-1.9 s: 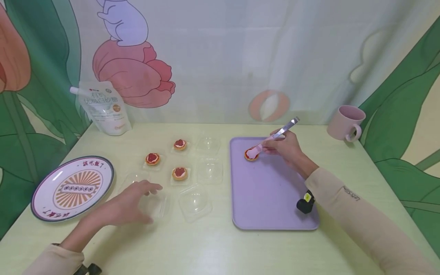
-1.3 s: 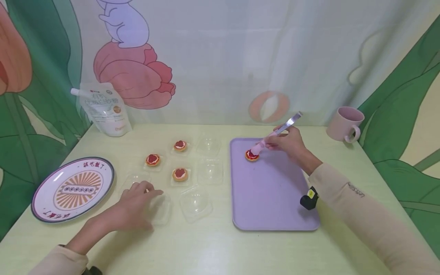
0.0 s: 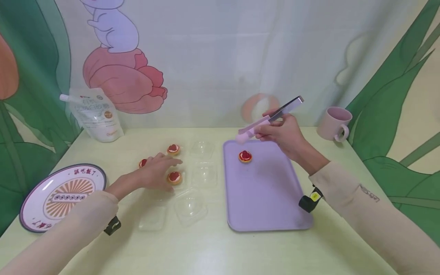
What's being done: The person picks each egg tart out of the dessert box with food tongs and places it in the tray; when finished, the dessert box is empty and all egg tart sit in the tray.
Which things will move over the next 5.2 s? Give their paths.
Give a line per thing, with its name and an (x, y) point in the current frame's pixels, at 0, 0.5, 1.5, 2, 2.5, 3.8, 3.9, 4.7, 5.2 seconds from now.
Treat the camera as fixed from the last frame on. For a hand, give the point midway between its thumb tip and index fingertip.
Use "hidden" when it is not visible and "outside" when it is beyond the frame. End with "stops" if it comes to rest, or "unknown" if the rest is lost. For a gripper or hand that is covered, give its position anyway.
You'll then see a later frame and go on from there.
pink-tipped metal food tongs: (270, 119) (264, 121) (241, 140) (235, 147) (232, 150) (233, 147) (234, 145) (282, 120) (287, 135)
egg tart with red topping: (175, 178) (172, 169) (200, 170) (204, 174) (207, 176) (206, 170) (207, 166) (253, 135) (264, 148)
clear plastic dessert box base: (175, 180) (173, 172) (200, 173) (203, 176) (205, 178) (201, 176) (198, 173) (163, 166) (165, 178)
left hand: (182, 173) (181, 165) (208, 167) (213, 170) (215, 171) (212, 171) (209, 169) (170, 164) (172, 175)
right hand: (258, 123) (251, 125) (230, 145) (224, 152) (222, 158) (223, 153) (224, 150) (268, 124) (275, 137)

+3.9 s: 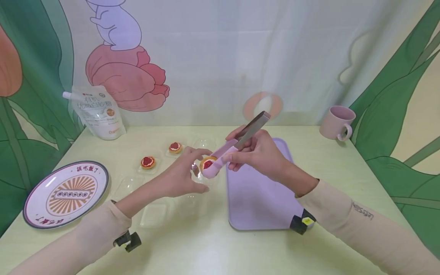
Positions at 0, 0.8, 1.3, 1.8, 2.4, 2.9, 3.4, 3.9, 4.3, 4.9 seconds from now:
pink-tipped metal food tongs: (236, 144) (285, 119) (289, 134) (286, 138) (289, 134) (295, 128) (290, 126) (290, 123) (281, 121) (262, 135)
egg tart with red topping: (208, 164) (255, 133) (266, 147) (264, 154) stops
egg tart with red topping: (148, 162) (148, 162) (148, 162) (148, 162) (148, 162) (148, 162) (148, 162) (148, 153) (168, 152) (204, 167)
clear plastic dessert box base: (200, 172) (165, 164) (167, 175) (169, 179) stops
clear plastic dessert box base: (148, 165) (148, 165) (148, 165) (148, 165) (148, 165) (148, 165) (149, 164) (147, 155) (168, 154) (203, 169)
left hand: (211, 168) (172, 162) (173, 173) (174, 175) (174, 175) (155, 158) (159, 160) (158, 152) (177, 153) (210, 167)
right hand: (226, 149) (270, 122) (277, 136) (275, 140) (278, 137) (282, 130) (278, 128) (276, 126) (270, 124) (248, 140)

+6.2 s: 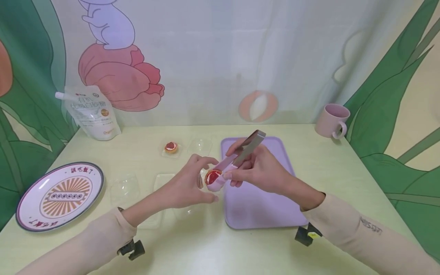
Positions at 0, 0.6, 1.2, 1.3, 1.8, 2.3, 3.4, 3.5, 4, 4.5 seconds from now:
pink-tipped metal food tongs: (236, 158) (236, 159) (239, 156) (239, 155) (237, 156) (236, 157) (251, 142) (256, 139) (268, 146) (264, 155)
egg tart with red topping: (213, 179) (212, 178) (211, 177) (211, 177) (210, 176) (211, 176) (217, 158) (221, 155) (242, 159) (243, 169)
clear plastic dessert box base: (208, 181) (207, 181) (206, 182) (206, 182) (205, 180) (204, 181) (199, 175) (198, 172) (183, 163) (154, 152)
left hand: (219, 177) (218, 177) (217, 177) (217, 177) (215, 177) (215, 177) (209, 171) (207, 169) (194, 161) (167, 150)
right hand: (226, 165) (226, 165) (228, 160) (228, 160) (227, 160) (228, 161) (240, 144) (244, 142) (258, 148) (256, 154)

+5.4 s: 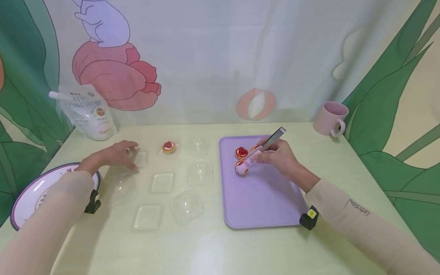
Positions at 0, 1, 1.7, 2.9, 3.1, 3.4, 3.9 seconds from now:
pink-tipped metal food tongs: (261, 150) (269, 145) (280, 129) (256, 127) (248, 133) (240, 145) (235, 152)
egg tart with red topping: (168, 147) (168, 147) (168, 147) (189, 155) (199, 163) (206, 171) (208, 178)
clear plastic dessert box base: (168, 149) (168, 149) (170, 150) (190, 157) (199, 166) (205, 173) (207, 179)
left hand: (144, 156) (167, 144) (177, 147) (196, 154) (204, 161) (212, 168) (215, 173)
right hand: (254, 151) (261, 146) (267, 132) (243, 129) (235, 138) (229, 149) (228, 156)

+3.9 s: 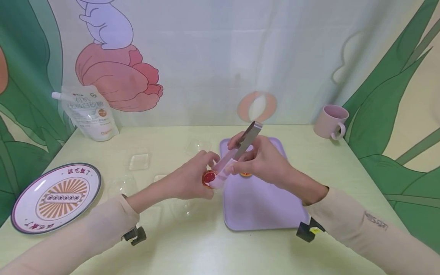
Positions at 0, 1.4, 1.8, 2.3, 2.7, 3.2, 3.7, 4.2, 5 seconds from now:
pink-tipped metal food tongs: (236, 154) (234, 153) (239, 144) (264, 117) (277, 122) (292, 128) (291, 143) (282, 150) (316, 141)
egg tart with red topping: (210, 179) (207, 178) (207, 169) (226, 139) (242, 140) (260, 144) (264, 160) (260, 166) (259, 166)
clear plastic dessert box base: (208, 180) (205, 179) (200, 173) (177, 149) (166, 143) (166, 152) stops
left hand: (216, 174) (212, 173) (209, 169) (183, 147) (172, 142) (174, 148) (175, 145) (177, 144) (171, 140)
right hand: (229, 157) (227, 156) (233, 145) (254, 121) (265, 124) (281, 129) (282, 144) (274, 149) (301, 144)

